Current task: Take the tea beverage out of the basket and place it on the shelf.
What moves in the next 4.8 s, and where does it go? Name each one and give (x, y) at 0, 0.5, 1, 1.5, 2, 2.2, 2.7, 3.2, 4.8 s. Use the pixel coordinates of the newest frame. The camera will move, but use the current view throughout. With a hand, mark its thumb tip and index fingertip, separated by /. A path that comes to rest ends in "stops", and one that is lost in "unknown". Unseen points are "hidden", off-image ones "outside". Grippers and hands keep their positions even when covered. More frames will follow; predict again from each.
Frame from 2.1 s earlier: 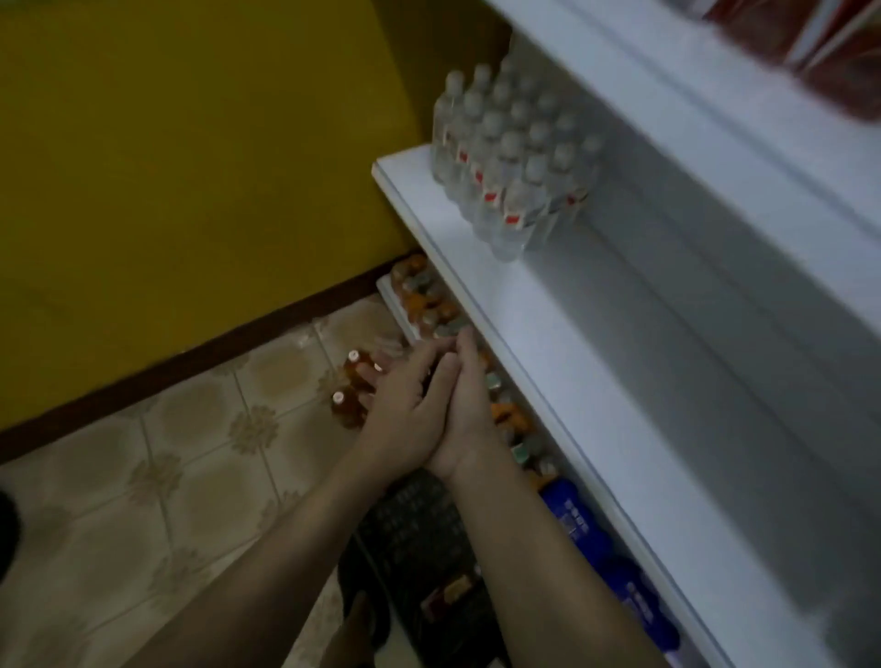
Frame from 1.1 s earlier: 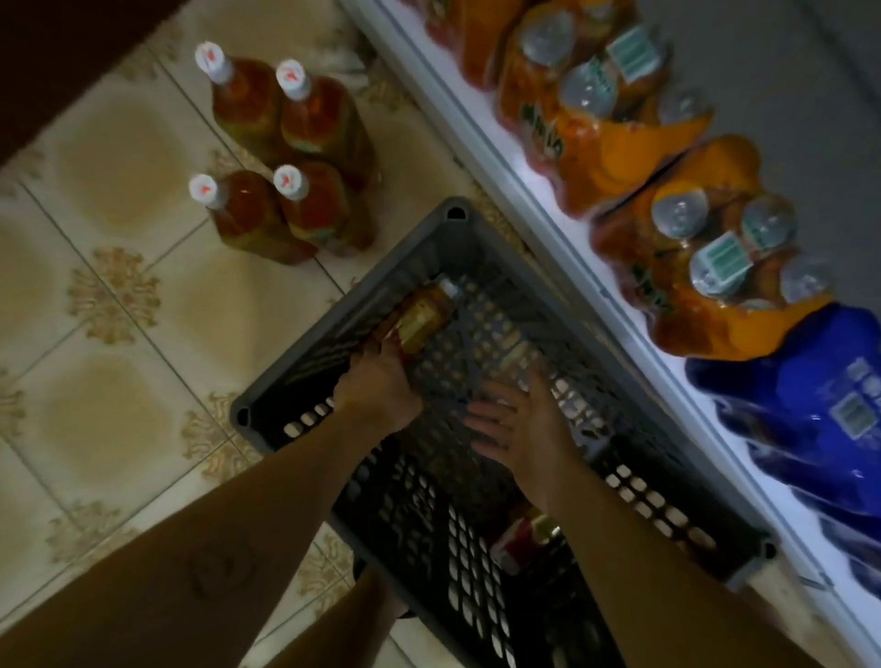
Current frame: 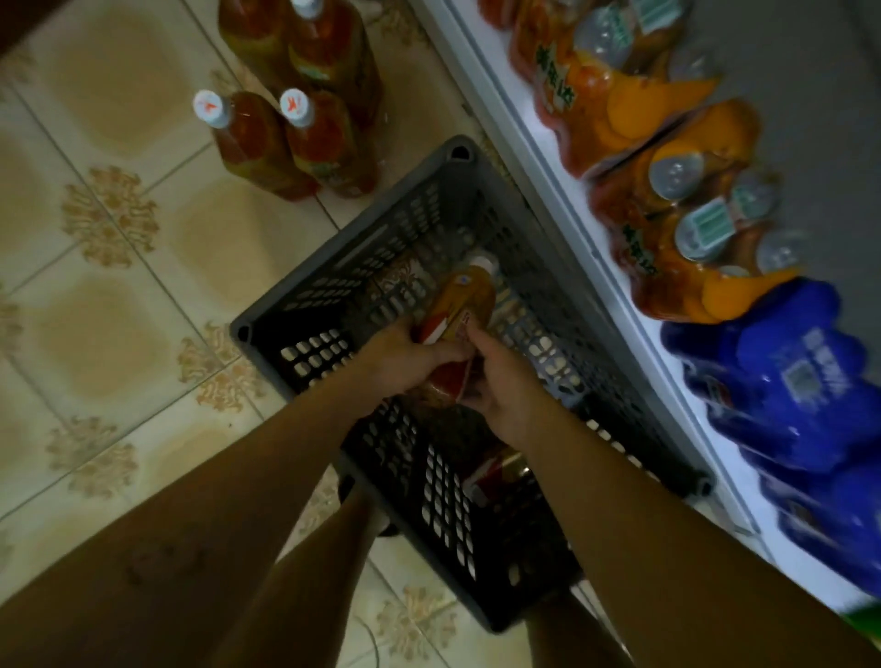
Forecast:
tea bottle with yellow and red label: (456, 325) outside hidden hidden hidden hidden hidden hidden hidden
right hand: (464, 319)/(445, 338) outside/(382, 489) unknown

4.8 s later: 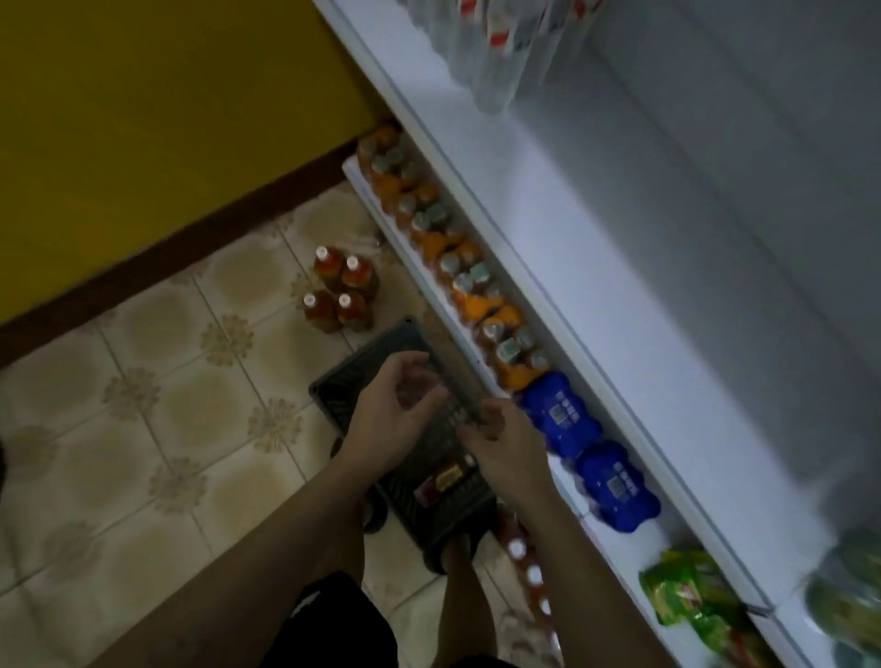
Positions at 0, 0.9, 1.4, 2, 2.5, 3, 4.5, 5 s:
tea bottle with yellow and red label: (443, 481) (443, 481) (446, 472) (442, 462) (428, 397) (415, 358) hidden hidden
left hand: (443, 395)/(431, 365) (436, 464)/(433, 463) (441, 482)/(430, 469) (450, 461)/(437, 464) (429, 391)/(438, 411) (394, 278)/(437, 343) unknown
right hand: (455, 428)/(470, 412) (445, 474)/(441, 474) unknown

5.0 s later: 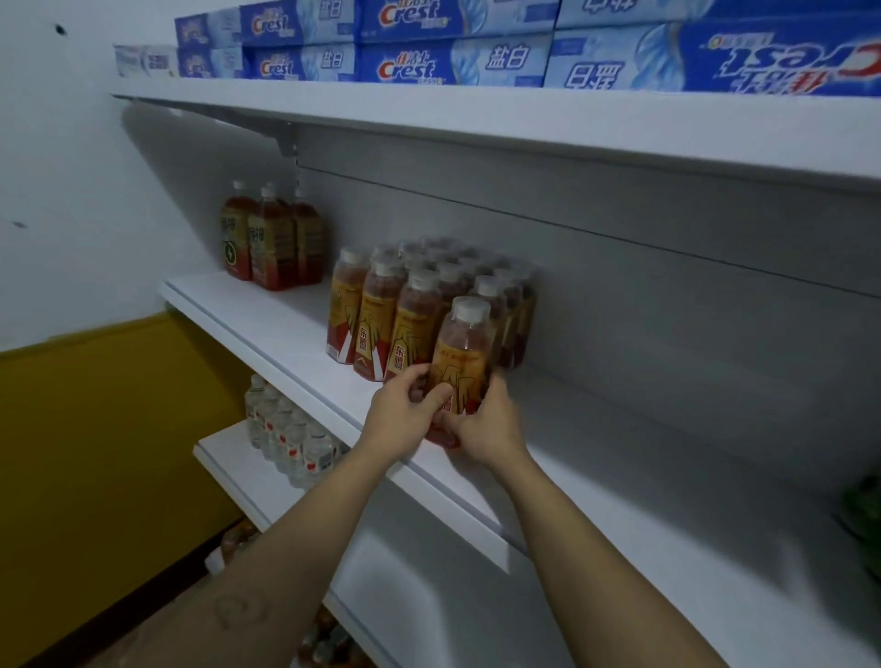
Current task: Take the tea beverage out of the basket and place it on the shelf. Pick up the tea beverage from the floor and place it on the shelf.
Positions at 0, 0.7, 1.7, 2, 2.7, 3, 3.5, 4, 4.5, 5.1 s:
tea bottle with yellow and red label: (460, 369) (452, 351) stops
left hand: (446, 385)/(437, 370) (420, 394)/(423, 369) (386, 580)/(390, 529) outside outside outside outside outside outside outside
right hand: (433, 410)/(470, 368) (418, 396)/(464, 369) (408, 581)/(429, 548) outside outside outside outside outside outside outside

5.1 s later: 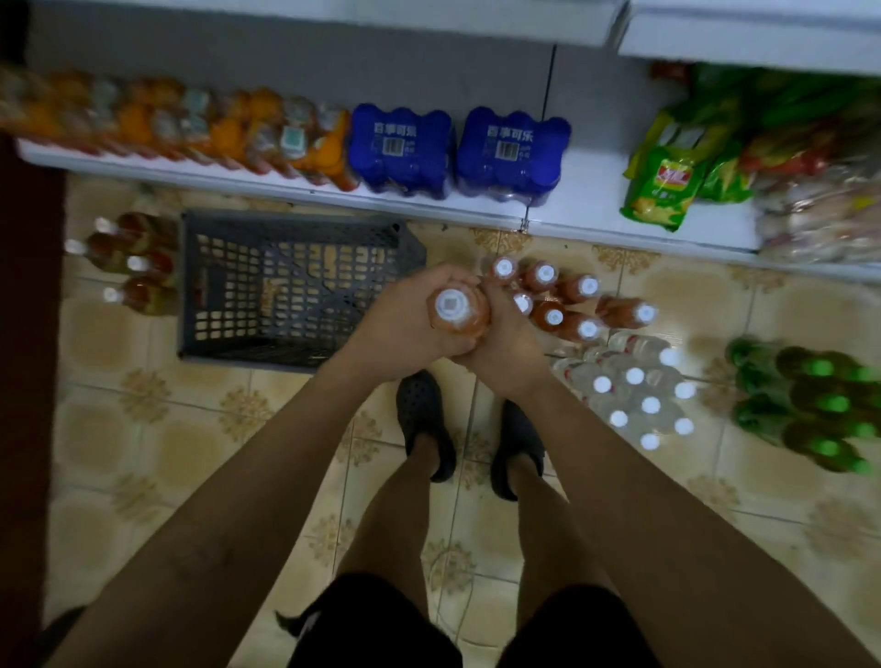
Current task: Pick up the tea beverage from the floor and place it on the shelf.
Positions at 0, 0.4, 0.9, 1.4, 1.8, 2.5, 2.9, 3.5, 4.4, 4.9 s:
tea bottle with yellow and red label: (457, 311) (437, 342) hidden hidden hidden hidden hidden hidden hidden hidden
left hand: (471, 349)/(474, 287) (550, 526)/(462, 210) unknown
right hand: (438, 344)/(462, 289) (395, 461)/(441, 249) unknown

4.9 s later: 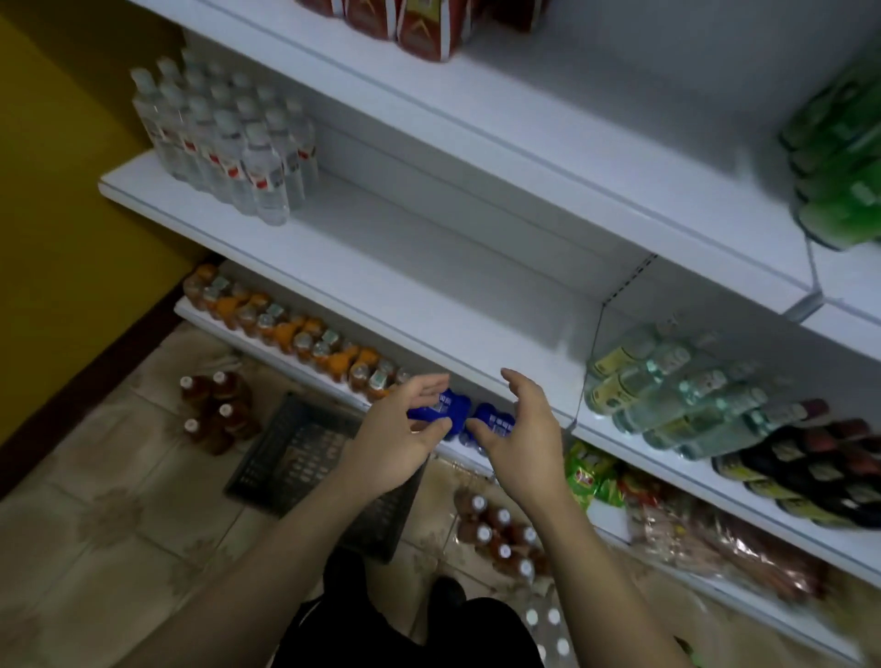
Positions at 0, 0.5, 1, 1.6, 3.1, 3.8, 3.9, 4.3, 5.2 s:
tea bottle with yellow and red label: (469, 503) (469, 503) (469, 503) (469, 504) (519, 497) (598, 502) (590, 499) (496, 432) (422, 188)
left hand: (450, 424)/(450, 376) (507, 523)/(504, 488) (467, 522)/(462, 497) (452, 519)/(445, 497) (535, 533)/(497, 463) (644, 569)/(590, 490) (654, 560)/(594, 481) (543, 482)/(510, 423) (453, 241)/(416, 155)
right hand: (473, 422)/(503, 372) (532, 518)/(540, 483) (481, 516)/(488, 499) (463, 513)/(476, 491) (537, 479)/(548, 490) (678, 473)/(645, 471) (663, 473)/(632, 445) (528, 452)/(502, 393) (414, 162)/(447, 121)

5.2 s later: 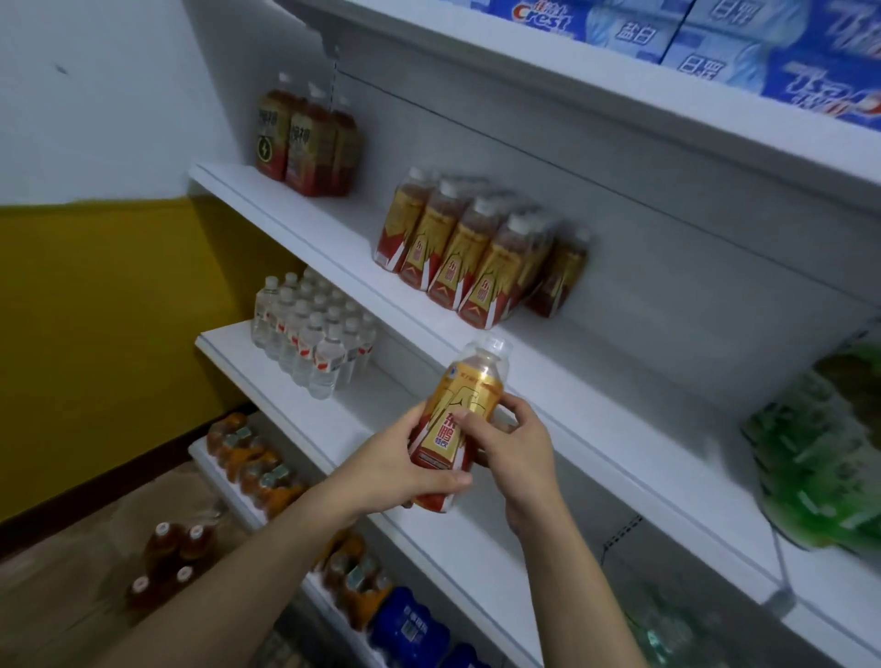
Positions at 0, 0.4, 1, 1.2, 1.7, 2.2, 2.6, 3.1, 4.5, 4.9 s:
tea bottle with yellow and red label: (458, 424) (537, 326) (561, 281) (555, 277) (556, 276) (553, 279) (553, 279) (553, 279) hidden hidden
left hand: (475, 474)/(460, 404) (551, 373)/(536, 312) (565, 323)/(556, 280) (557, 320)/(542, 287) (560, 314)/(545, 291) (512, 354)/(491, 307) (379, 435)/(367, 390) (368, 599)/(363, 542) outside outside
right hand: (459, 412)/(485, 388) (531, 336)/(542, 312) (545, 291)/(558, 277) (544, 288)/(559, 274) (537, 294)/(558, 284) (522, 327)/(550, 294) (388, 426)/(414, 379) (370, 584)/(407, 522) outside outside

